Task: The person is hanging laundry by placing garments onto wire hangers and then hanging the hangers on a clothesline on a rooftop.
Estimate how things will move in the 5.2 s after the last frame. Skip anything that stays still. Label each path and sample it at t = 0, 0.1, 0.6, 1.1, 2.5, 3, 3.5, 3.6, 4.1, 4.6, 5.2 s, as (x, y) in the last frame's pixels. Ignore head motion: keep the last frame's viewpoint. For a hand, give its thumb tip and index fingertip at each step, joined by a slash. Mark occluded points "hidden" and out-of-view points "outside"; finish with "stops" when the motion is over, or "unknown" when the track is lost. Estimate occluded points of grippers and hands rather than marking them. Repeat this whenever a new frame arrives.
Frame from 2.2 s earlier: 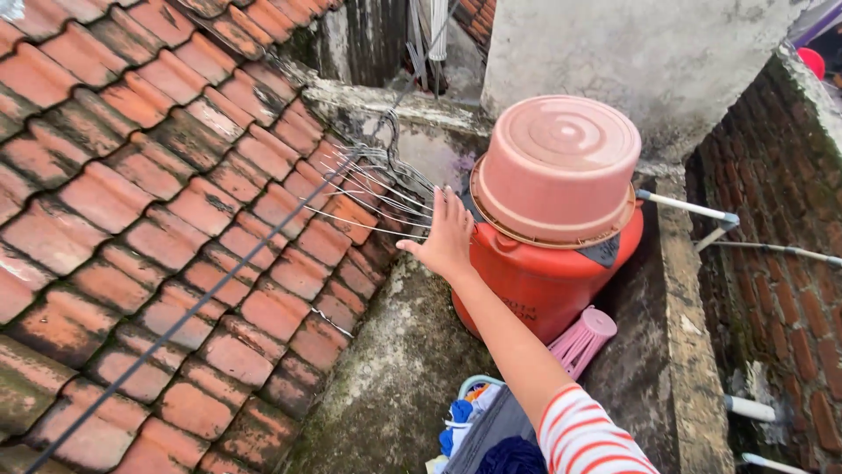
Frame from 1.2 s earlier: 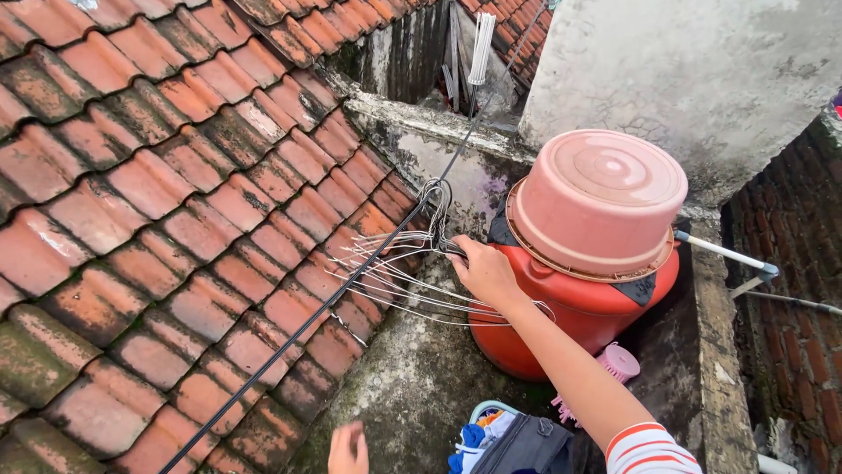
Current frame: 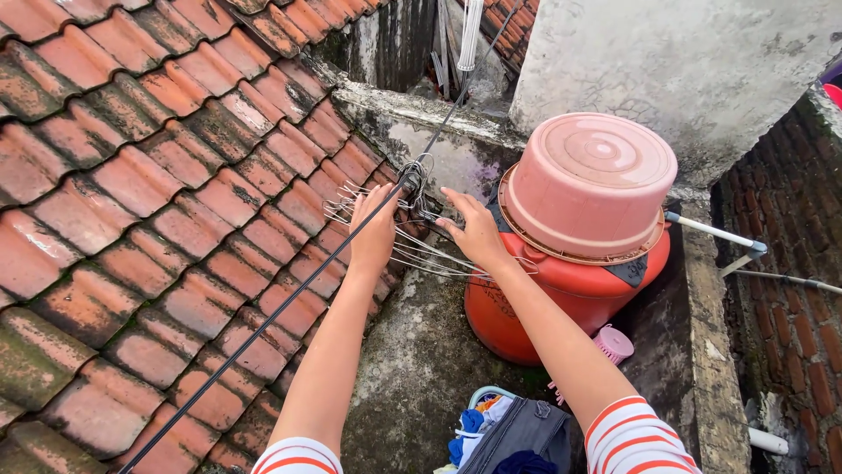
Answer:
wire hanger: hidden hidden hidden (564, 411) hidden hidden (582, 412) (574, 418) (544, 378) (565, 370) (576, 398)
navy blue garment: (524, 463) (524, 463) (524, 463) (524, 463) (524, 463) (528, 460) (535, 454) (521, 455) (510, 418) (534, 433) (525, 473)
left hand: (388, 209)/(397, 190) (387, 204)/(395, 190) (401, 227)/(403, 222) (495, 374)/(502, 358) unknown
right hand: (435, 220)/(440, 190) (437, 220)/(437, 198) (430, 244)/(423, 235) (555, 382)/(544, 389) unknown

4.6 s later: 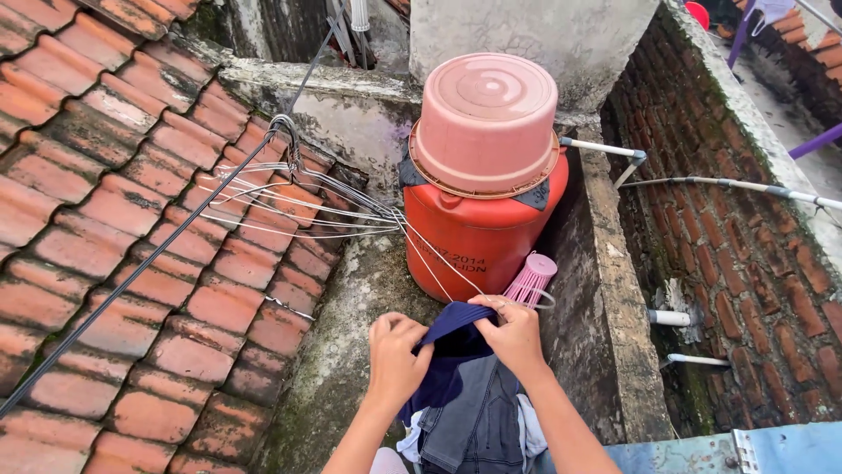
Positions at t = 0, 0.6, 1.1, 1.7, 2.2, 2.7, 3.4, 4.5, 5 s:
wire hanger: (467, 287) (483, 310) (551, 340) (461, 325) (466, 309) (445, 314) (388, 322) (357, 300) (343, 302)
navy blue garment: (450, 349) (447, 385) (405, 372) (419, 359) (400, 344) (389, 370) (369, 378) (374, 361) (364, 360)
left hand: (428, 338)/(431, 336) (413, 351)/(436, 336) (382, 336)/(394, 310) (428, 325)/(438, 288) (440, 300)/(422, 300) (399, 295)/(387, 303) (348, 316)/(352, 315) (311, 316)/(319, 306) (303, 315)/(308, 307)
right hand: (477, 312)/(471, 303) (486, 323)/(486, 314) (585, 344)/(559, 337) (469, 313)/(472, 339) (476, 299)/(473, 309) (488, 353)/(474, 366) (439, 352)/(425, 338) (467, 295)/(459, 279) (454, 305)/(438, 301)

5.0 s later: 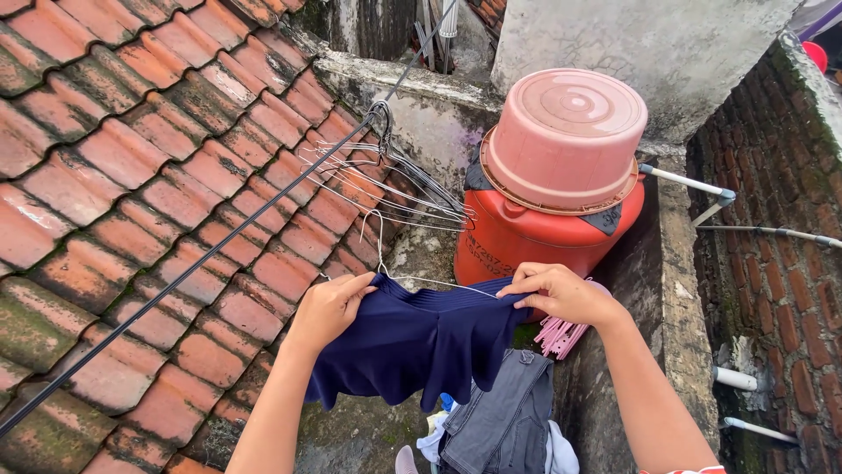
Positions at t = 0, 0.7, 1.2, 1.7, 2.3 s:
wire hanger: (408, 282) (391, 283) (428, 282) (449, 261) (408, 189)
navy blue garment: (418, 340) (401, 332) (430, 332) (430, 327) (398, 283)
left hand: (370, 286)/(375, 280) (351, 286)/(356, 279) (400, 287)/(408, 282) (368, 269)/(375, 259) (297, 221)/(300, 214)
right hand: (513, 305)/(498, 298) (520, 301)/(506, 297) (476, 273)/(474, 226) (509, 279)/(502, 282) (478, 214)/(477, 211)

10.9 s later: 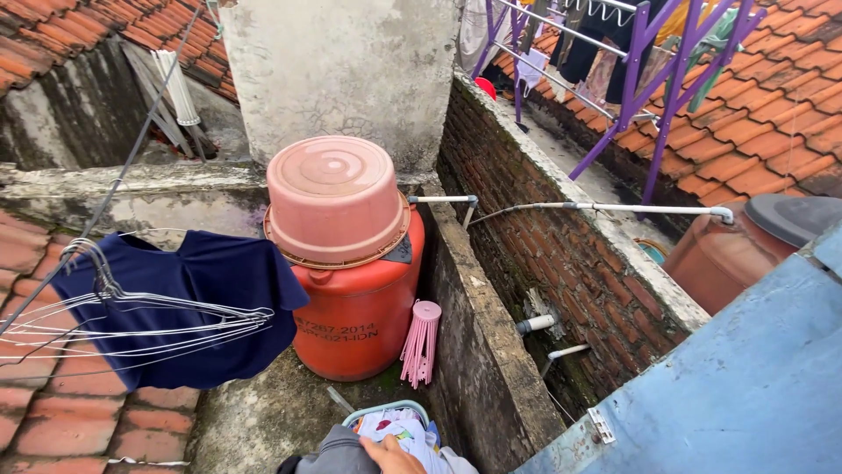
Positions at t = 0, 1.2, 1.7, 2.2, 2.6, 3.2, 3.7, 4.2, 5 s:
gray denim jeans: (335, 457) (396, 459) (387, 455) (372, 437) (379, 448) (326, 460) (334, 464) (348, 444) (350, 430)
wire hanger: hidden (396, 352) (406, 351) (375, 342) (372, 346) (448, 372) (370, 378) (430, 373) (450, 400)
right hand: (359, 452)/(378, 447) (393, 409)/(392, 403) (397, 391)/(401, 389) (380, 395)/(379, 387) (414, 418)/(400, 386) (428, 399)/(425, 389) (357, 415)/(366, 388) (422, 375)/(419, 369) (432, 369)/(433, 369)

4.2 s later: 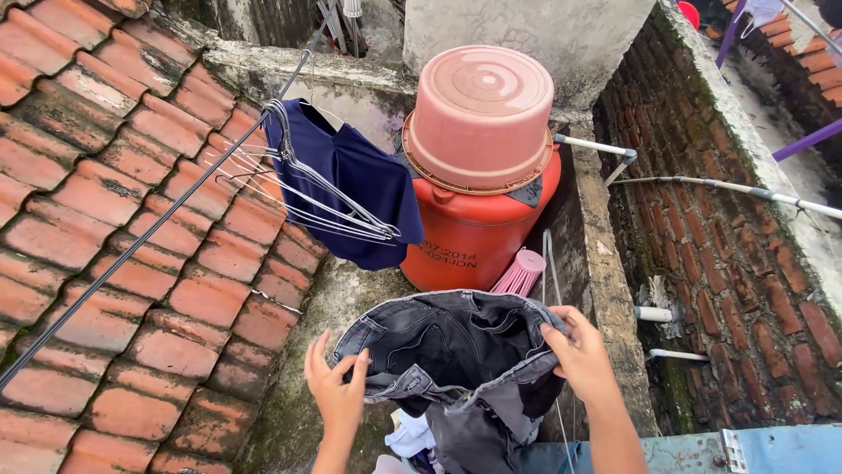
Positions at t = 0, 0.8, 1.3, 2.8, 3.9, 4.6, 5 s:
gray denim jeans: (454, 362) (459, 351) (474, 363) (458, 408) (408, 387) (402, 376) (399, 377)
wire hanger: (554, 329) (563, 363) (566, 361) (465, 345) (426, 312) (406, 309) (382, 330)
left hand: (369, 358)/(375, 365) (379, 341)/(373, 278) (404, 361)/(397, 374) (398, 376)/(422, 373) (383, 348)/(391, 359) (333, 358)/(345, 349) (314, 355)/(324, 336)
right hand: (545, 328)/(542, 322) (553, 326)/(552, 326) (549, 313)/(560, 303) (467, 304)/(462, 314) (448, 320)/(450, 315) (516, 265)/(476, 292) (473, 297)/(469, 310)

